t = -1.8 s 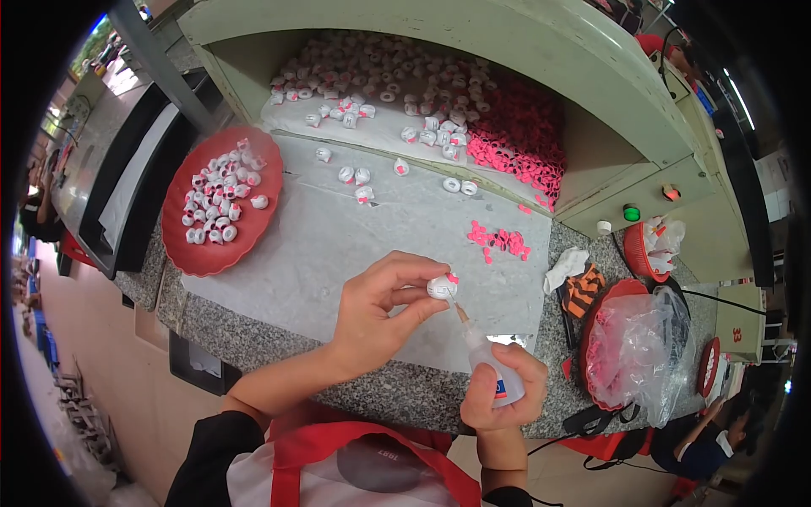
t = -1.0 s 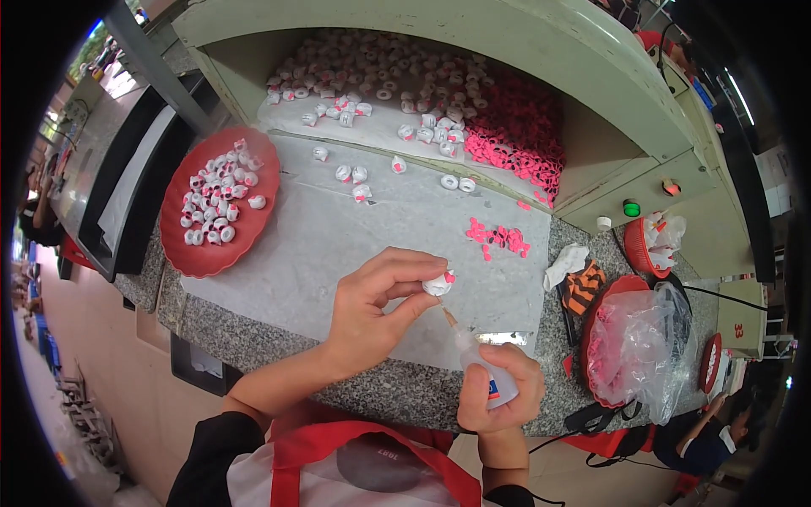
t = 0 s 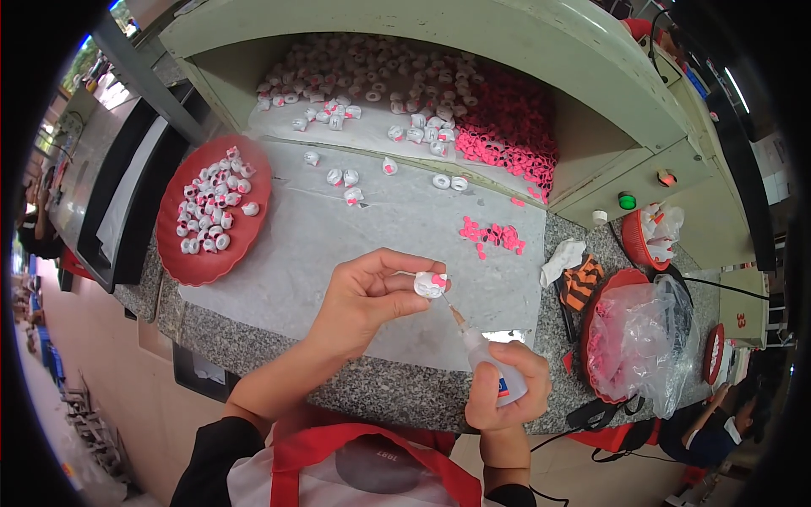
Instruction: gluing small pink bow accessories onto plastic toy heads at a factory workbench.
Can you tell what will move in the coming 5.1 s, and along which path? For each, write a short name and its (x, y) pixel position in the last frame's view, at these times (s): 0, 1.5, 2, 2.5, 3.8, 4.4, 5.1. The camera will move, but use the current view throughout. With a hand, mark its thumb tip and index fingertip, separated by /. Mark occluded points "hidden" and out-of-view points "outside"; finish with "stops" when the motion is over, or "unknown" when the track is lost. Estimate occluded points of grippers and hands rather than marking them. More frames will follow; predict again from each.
clear glue bottle with needle tip: (497, 373) (496, 317) (491, 320) (493, 322) (466, 302) (503, 334) (486, 358)
white plastic toy head: (354, 196) (354, 196) (354, 196) (354, 196) (354, 193) (421, 274) (425, 279)
right hand: (482, 359)/(503, 343) (454, 305)/(463, 296) (450, 308)/(462, 292) (454, 307)/(464, 287) (443, 299)/(456, 280) (509, 333)/(520, 304) (475, 352)/(495, 330)

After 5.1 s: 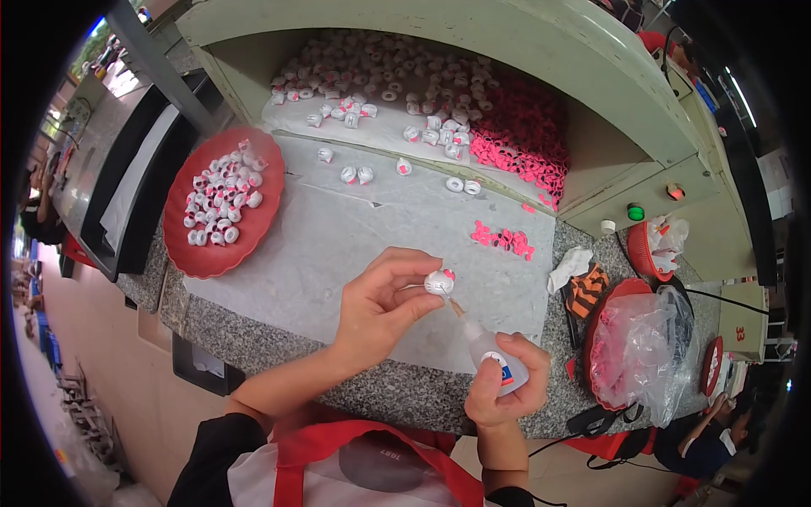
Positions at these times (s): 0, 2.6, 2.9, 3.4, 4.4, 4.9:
clear glue bottle with needle tip: (497, 361) (524, 346) (527, 265) (508, 348) (515, 240) (482, 242)
white plastic toy head: (440, 281) (436, 280) (435, 278) (440, 275) (433, 268) (413, 258)
left hand: (435, 301)/(436, 262) (427, 302)/(433, 261) (426, 298)/(433, 258) (428, 290)/(437, 249) (424, 288)/(431, 248) (407, 270)/(412, 234)
right hand: (486, 355)/(507, 334) (519, 343)/(534, 323) (502, 267)/(510, 252) (494, 342)/(516, 316) (507, 240)/(516, 237) (487, 251)/(498, 243)

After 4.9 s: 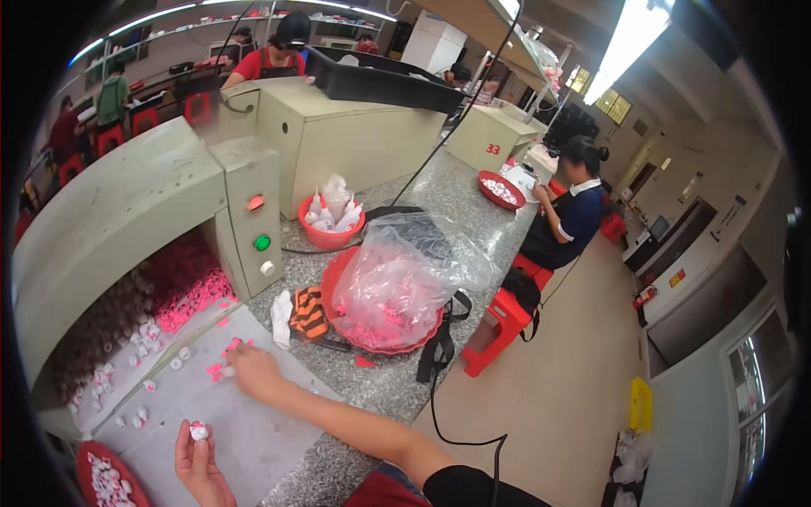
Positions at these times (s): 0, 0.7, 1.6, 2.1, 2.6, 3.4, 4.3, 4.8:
clear glue bottle with needle tip: (228, 371) (235, 380) (245, 416) (247, 417) (249, 416) (245, 423) (241, 406) (235, 427)
white plastic toy head: (199, 431) (191, 430) (212, 428) (211, 431) (217, 430) (216, 429) (219, 432) (140, 468)
left hand: (202, 441)/(185, 419) (192, 439)/(177, 417) (221, 440)/(202, 422) (218, 443)/(203, 427) (222, 442)/(209, 423) (212, 438)/(207, 421) (225, 443)/(213, 428) (147, 475)/(133, 463)
right hand: (236, 372)/(235, 359) (237, 386)/(238, 381) (223, 432)/(222, 422) (225, 432)/(221, 418) (232, 431)/(223, 422) (230, 437)/(216, 421) (228, 432)/(223, 413) (220, 444)/(220, 433)

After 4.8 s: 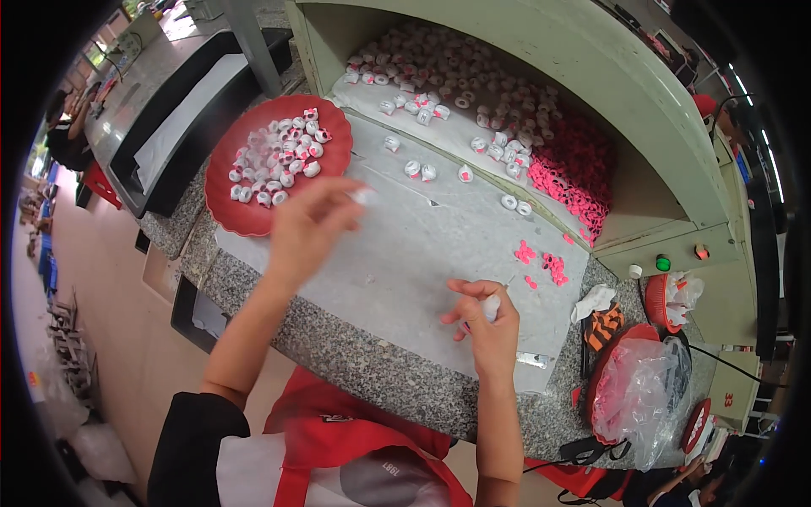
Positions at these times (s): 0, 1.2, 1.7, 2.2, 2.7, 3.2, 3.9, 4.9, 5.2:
clear glue bottle with needle tip: (489, 308) (551, 361) (534, 373) (527, 368) (522, 370) (528, 369) (530, 372) (531, 376) (562, 352)
white plastic toy head: (428, 172) (473, 265) (490, 282) (489, 285) (491, 288) (488, 284) (489, 287) (489, 286) (485, 279)
left hand: (358, 209)/(362, 184) (473, 282)/(483, 246) (475, 298)/(487, 258) (474, 299)/(483, 269) (474, 301)/(484, 271) (472, 295)/(482, 268) (472, 302)/(479, 270) (473, 299)/(482, 270) (473, 290)/(479, 264)
right hand: (461, 296)/(468, 289) (549, 363)/(572, 335) (530, 369)/(547, 349) (518, 360)/(542, 348) (509, 359)/(534, 345) (519, 358)/(539, 346) (518, 361)/(542, 348) (520, 364)/(542, 350) (550, 349)/(569, 339)

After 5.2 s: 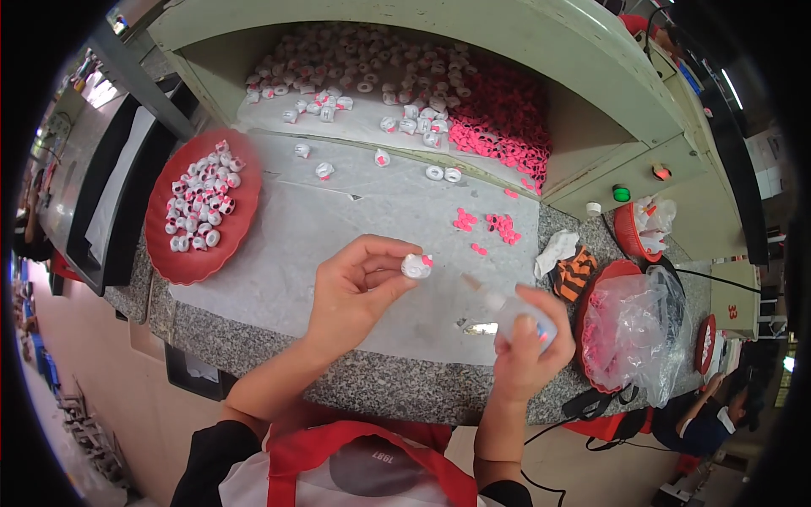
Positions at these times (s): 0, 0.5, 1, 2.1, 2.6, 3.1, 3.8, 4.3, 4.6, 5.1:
clear glue bottle with needle tip: (523, 322) (500, 259) (503, 297) (495, 307) (487, 309) (478, 309) (442, 290) (464, 278) (511, 322) (486, 346)
white plastic toy head: (417, 266) (429, 262) (427, 266) (440, 280) (440, 283) (438, 276) (369, 249) hidden hidden hidden
white plastic toy head: (324, 170) (324, 170) (324, 170) (324, 170) (324, 170) (324, 170) (324, 170) (377, 220) (428, 273) (424, 274)
small pink bow accessory: (478, 248) (469, 262) (460, 275) (442, 289) (441, 286) (441, 284) hidden hidden hidden hidden
left hand: (413, 279)/(412, 251) (421, 281)/(427, 244) (424, 282)/(429, 249) (429, 295)/(443, 269) (432, 295)/(441, 268) (426, 281)/(434, 257) (360, 260)/(363, 242) (376, 236)/(381, 195) (423, 290)/(428, 255) (422, 289)/(418, 255)
right hand: (509, 322)/(529, 307) (487, 258)/(496, 250) (470, 281)/(470, 278) (453, 292)/(464, 285) (448, 297)/(455, 281) (444, 293)/(452, 274) (407, 280)/(415, 273) (454, 286)/(469, 259) (512, 312)/(524, 286) (470, 339)/(489, 317)

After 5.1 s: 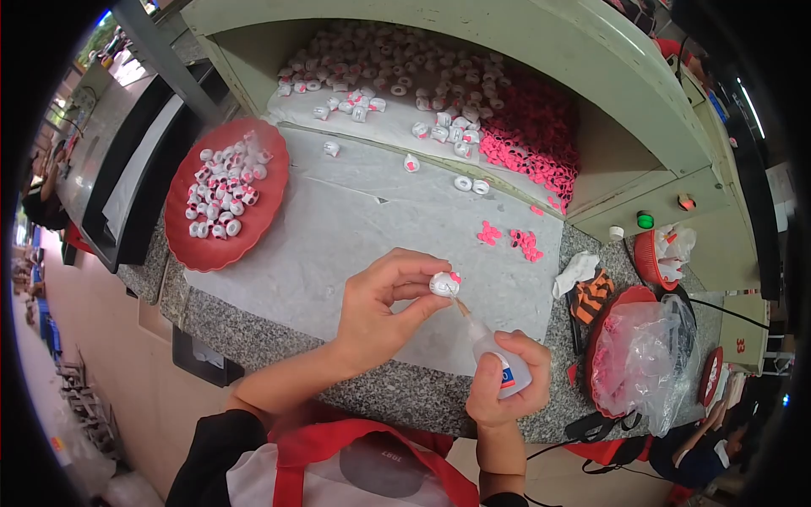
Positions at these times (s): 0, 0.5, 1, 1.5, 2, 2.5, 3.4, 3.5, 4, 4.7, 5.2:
clear glue bottle with needle tip: (499, 361) (493, 367) (502, 364) (501, 365) (500, 364) (527, 251) (540, 285) (524, 314) (507, 314) (499, 318) (506, 319)
white plastic toy head: (445, 284) (441, 281) (444, 282) (442, 279) (441, 283) (442, 282) (448, 279) (448, 278) (462, 290) (457, 289) (459, 303)
small pink bow accessory: hidden hidden hidden hidden hidden hidden (499, 271) (473, 295) (453, 297) hidden hidden
left hand: (440, 298)/(440, 264) (433, 293)/(441, 265) (438, 299)/(439, 261) (435, 298)/(436, 259) (434, 296)/(444, 271) (440, 297)/(444, 267) (443, 293)/(448, 262) (444, 292)/(449, 264) (449, 306)/(461, 278) (445, 295)/(454, 273) (447, 316)/(454, 291)
right hand: (484, 352)/(506, 333) (477, 357)/(496, 337) (484, 355)/(504, 337) (483, 358)/(503, 339) (481, 361)/(501, 340) (514, 249)/(516, 241) (512, 274)/(508, 271) (485, 298)/(488, 290) (466, 301)/(479, 291) (467, 304)/(472, 288) (462, 315)/(475, 294)

